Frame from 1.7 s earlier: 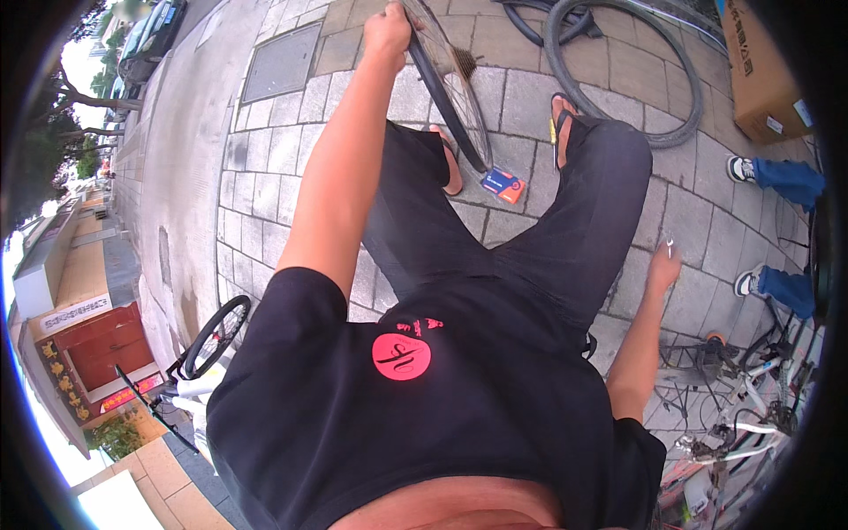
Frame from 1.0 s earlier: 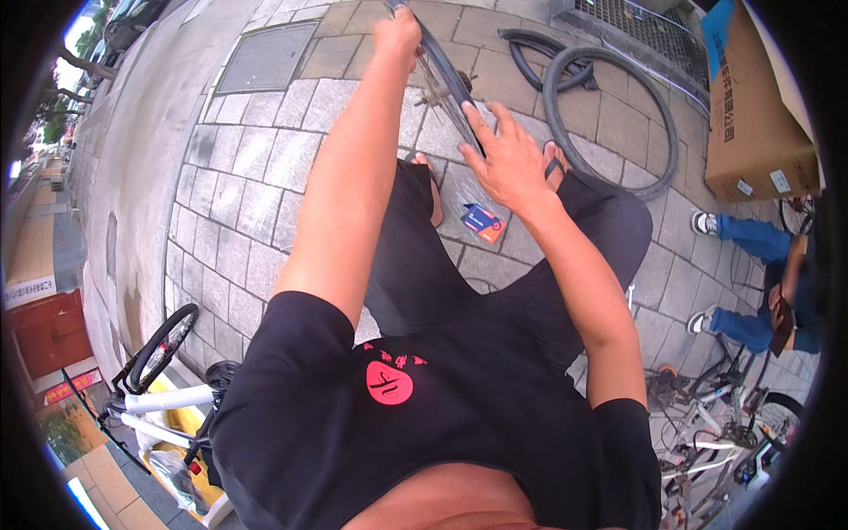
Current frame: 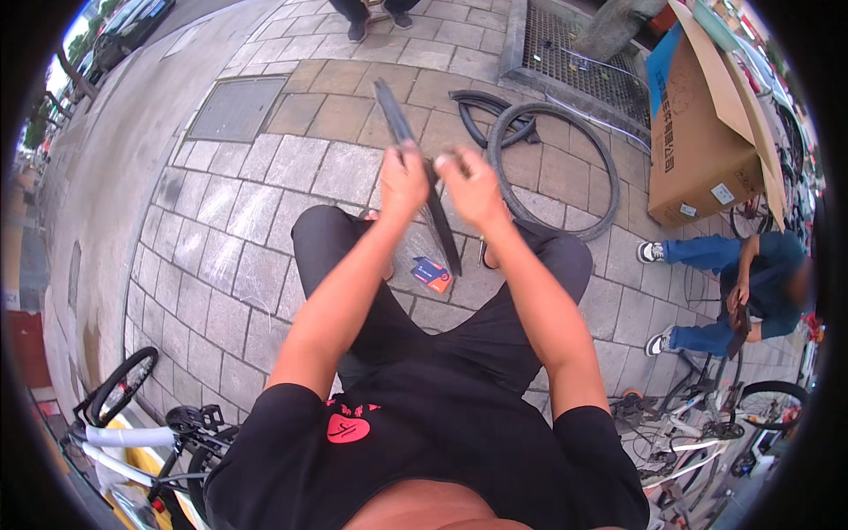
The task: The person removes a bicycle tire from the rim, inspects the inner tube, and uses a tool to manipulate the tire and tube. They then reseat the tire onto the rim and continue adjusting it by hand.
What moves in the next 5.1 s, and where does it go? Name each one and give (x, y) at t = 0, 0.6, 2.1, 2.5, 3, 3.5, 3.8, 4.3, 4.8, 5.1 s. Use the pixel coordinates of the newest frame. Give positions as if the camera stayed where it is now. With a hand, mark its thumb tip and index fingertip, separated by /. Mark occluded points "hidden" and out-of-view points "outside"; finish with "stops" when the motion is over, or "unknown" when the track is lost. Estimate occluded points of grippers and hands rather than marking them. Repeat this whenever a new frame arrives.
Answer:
spoked bicycle wheel: (419, 179) (442, 170) (423, 152) (437, 139) (439, 120) (463, 125) (435, 115) (417, 115) (431, 118) (449, 114)
left hand: (411, 146)/(407, 160) (464, 229)/(455, 215) (409, 103)/(419, 108) (355, 91)/(365, 96) (381, 90)/(384, 95) (347, 83)/(351, 85) (321, 93)/(328, 94) (311, 91)/(319, 90) (370, 116)/(358, 99) (397, 99)/(399, 89)
right hand: (432, 161)/(436, 152) (449, 140)/(450, 147) (474, 164)/(490, 159) (496, 112)/(503, 114) (515, 88)/(528, 85) (514, 70)/(520, 78) (457, 47)/(480, 46) (431, 52)/(444, 39) (523, 72)/(519, 57) (547, 78)/(548, 63)

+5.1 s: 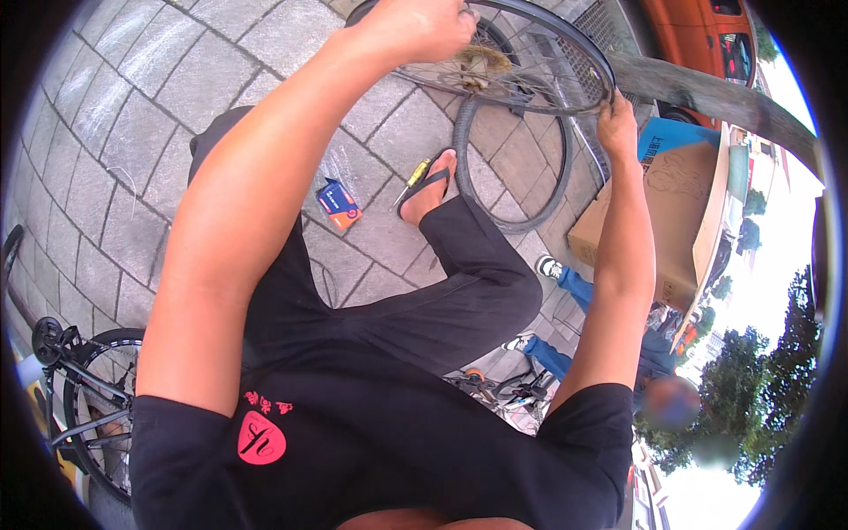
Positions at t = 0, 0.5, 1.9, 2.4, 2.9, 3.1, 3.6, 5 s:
spoked bicycle wheel: (488, 56) (476, 42) (274, 27) (284, 19) (319, 52) (335, 7) (408, 23) outside
left hand: (468, 9)/outside outside outside/(169, 4) outside outside outside outside outside
right hand: (604, 101)/(614, 89) (606, 66)/(611, 55) (388, 179)/(395, 185) (388, 180)/(395, 186) (390, 172)/(392, 176) (386, 159)/(379, 164) (515, 351)/(513, 342) (313, 333)/(307, 330)

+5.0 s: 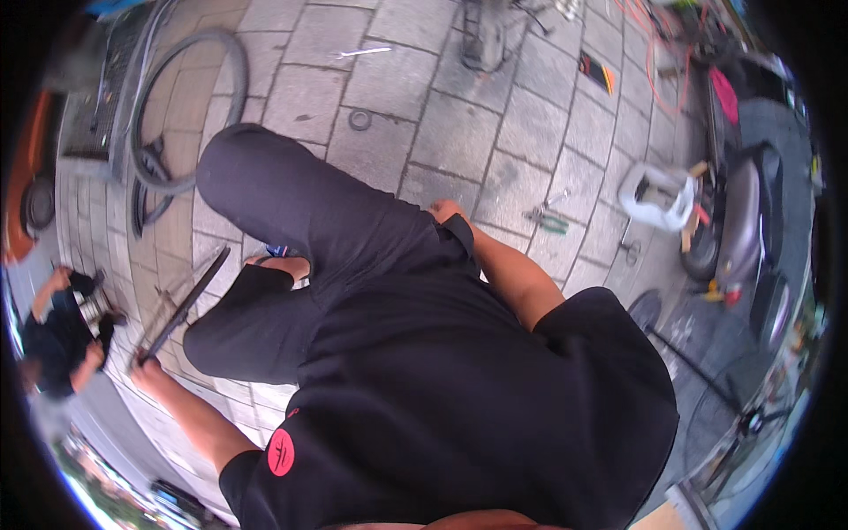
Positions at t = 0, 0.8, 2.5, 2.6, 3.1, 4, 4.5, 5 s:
spoked bicycle wheel: (179, 307) (179, 259) (246, 161) (245, 160) (254, 161) (266, 160) (273, 175) (263, 178)
white plastic tool caddy: (657, 196) (657, 196) (679, 208) (680, 208) (673, 213) (585, 164) stops
brown-handled screwdriver: hidden hidden hidden hidden hidden (617, 113) (631, 119) (653, 119)
left hand: (141, 343)/(143, 344) (114, 292)/(113, 304) (146, 168)/(156, 173) (147, 168)/(157, 172) (150, 172)/(168, 174) (172, 163)/(185, 163) (193, 177)/(204, 177) (228, 168)/(233, 162)
right hand: (428, 214)/(434, 215) (472, 271)/(473, 273) (668, 221)/(669, 230) (679, 221)/(680, 231) (675, 220)/(677, 225) (599, 187)/(599, 191) (635, 121)/(633, 128) (657, 108)/(655, 111)

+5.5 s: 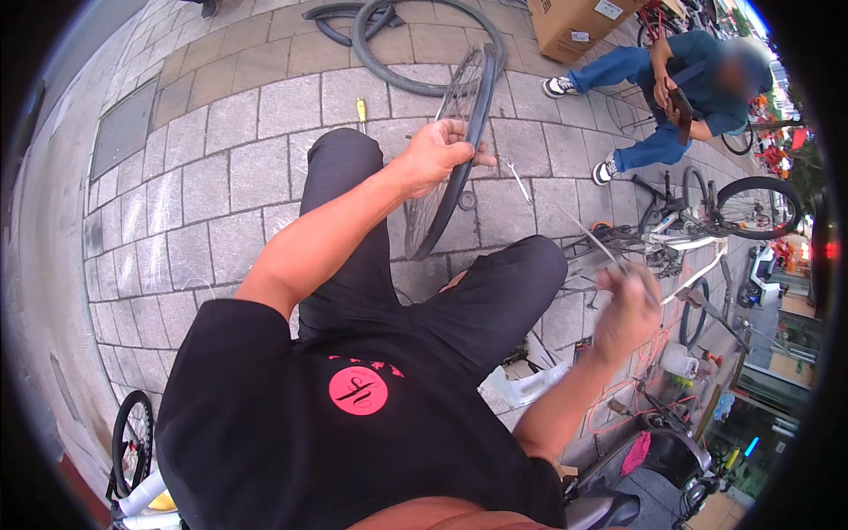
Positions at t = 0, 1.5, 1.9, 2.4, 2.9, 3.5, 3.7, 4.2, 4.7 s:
spoked bicycle wheel: (453, 152) (441, 144) (446, 139) (436, 155) (424, 134) (433, 147) (441, 147) stops
brown-handled screwdriver: (610, 254) (534, 119) (500, 113) (518, 107) (462, 91) (497, 106) (510, 103) (523, 105) (506, 115)
left hand: (471, 150)/(480, 138) (467, 149)/(464, 135) (475, 152)/(469, 134) (477, 149)/(472, 112) (446, 129)/(456, 114) (468, 123)/(467, 101) (475, 133)/(477, 114) (478, 132)/(478, 112) (472, 158)/(478, 146)
right hand: (630, 278)/(627, 263) (522, 107)/(520, 113) (497, 109)/(500, 108) (504, 104)/(506, 106) (449, 92)/(455, 99) (476, 113)/(483, 111) (485, 114)/(493, 112) (504, 110)/(506, 111) (503, 107)/(500, 113)

